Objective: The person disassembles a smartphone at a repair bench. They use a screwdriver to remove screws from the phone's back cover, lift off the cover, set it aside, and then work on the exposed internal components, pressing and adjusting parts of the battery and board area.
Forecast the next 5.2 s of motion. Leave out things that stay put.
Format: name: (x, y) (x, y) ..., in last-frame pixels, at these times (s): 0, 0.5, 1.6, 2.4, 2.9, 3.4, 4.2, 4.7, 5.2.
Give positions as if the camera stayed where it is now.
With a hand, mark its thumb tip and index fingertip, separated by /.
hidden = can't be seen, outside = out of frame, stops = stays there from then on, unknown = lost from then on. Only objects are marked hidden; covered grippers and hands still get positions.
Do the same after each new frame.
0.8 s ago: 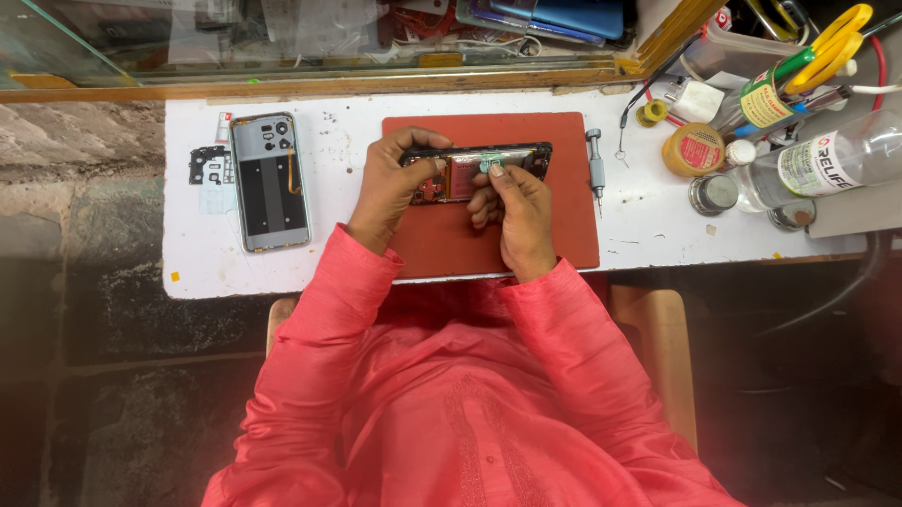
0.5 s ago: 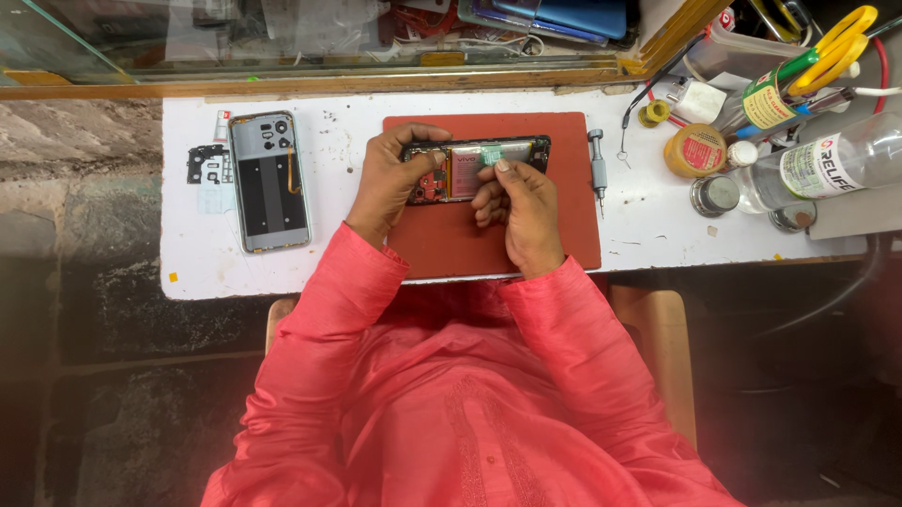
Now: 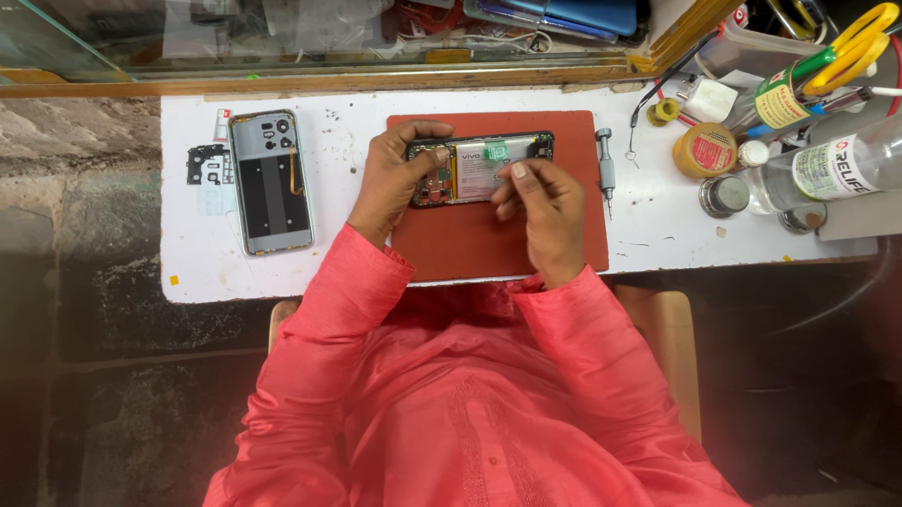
opened smartphone with exposed battery and green pull tab: (481, 169) (479, 173) (463, 181) (446, 197) (452, 194) (476, 195) (490, 199) stops
left hand: (451, 147)/(453, 124) (449, 154)/(453, 129) (424, 172)/(422, 152) (413, 164)/(412, 148) (435, 193)/(427, 159) (454, 205)/(452, 161) (471, 206)/(468, 153) (480, 184)/(477, 170) (479, 173)/(472, 171)
right hand: (519, 167)/(504, 172) (518, 161)/(507, 144) (568, 224)/(570, 207) (751, 258)/(761, 244) outside (872, 213)/(896, 200) (522, 180)/(515, 170) (534, 190)/(530, 184) (517, 201)/(515, 196)

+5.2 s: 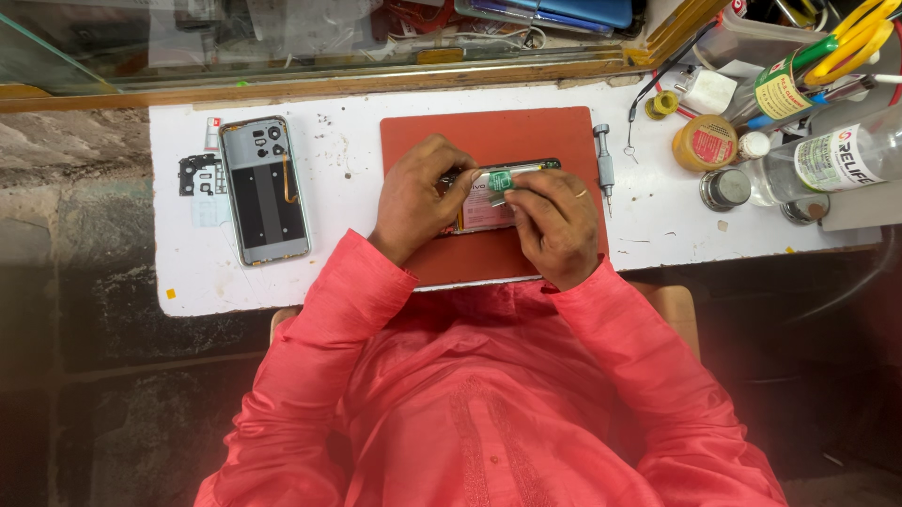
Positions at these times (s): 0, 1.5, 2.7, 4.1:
left hand: (476, 172)/(468, 170) (472, 171)/(467, 170) (476, 169)/(449, 184) (489, 178)/(449, 186)
right hand: (515, 199)/(513, 194) (508, 186)/(498, 177) (505, 201)/(499, 183) (544, 188)/(537, 184)

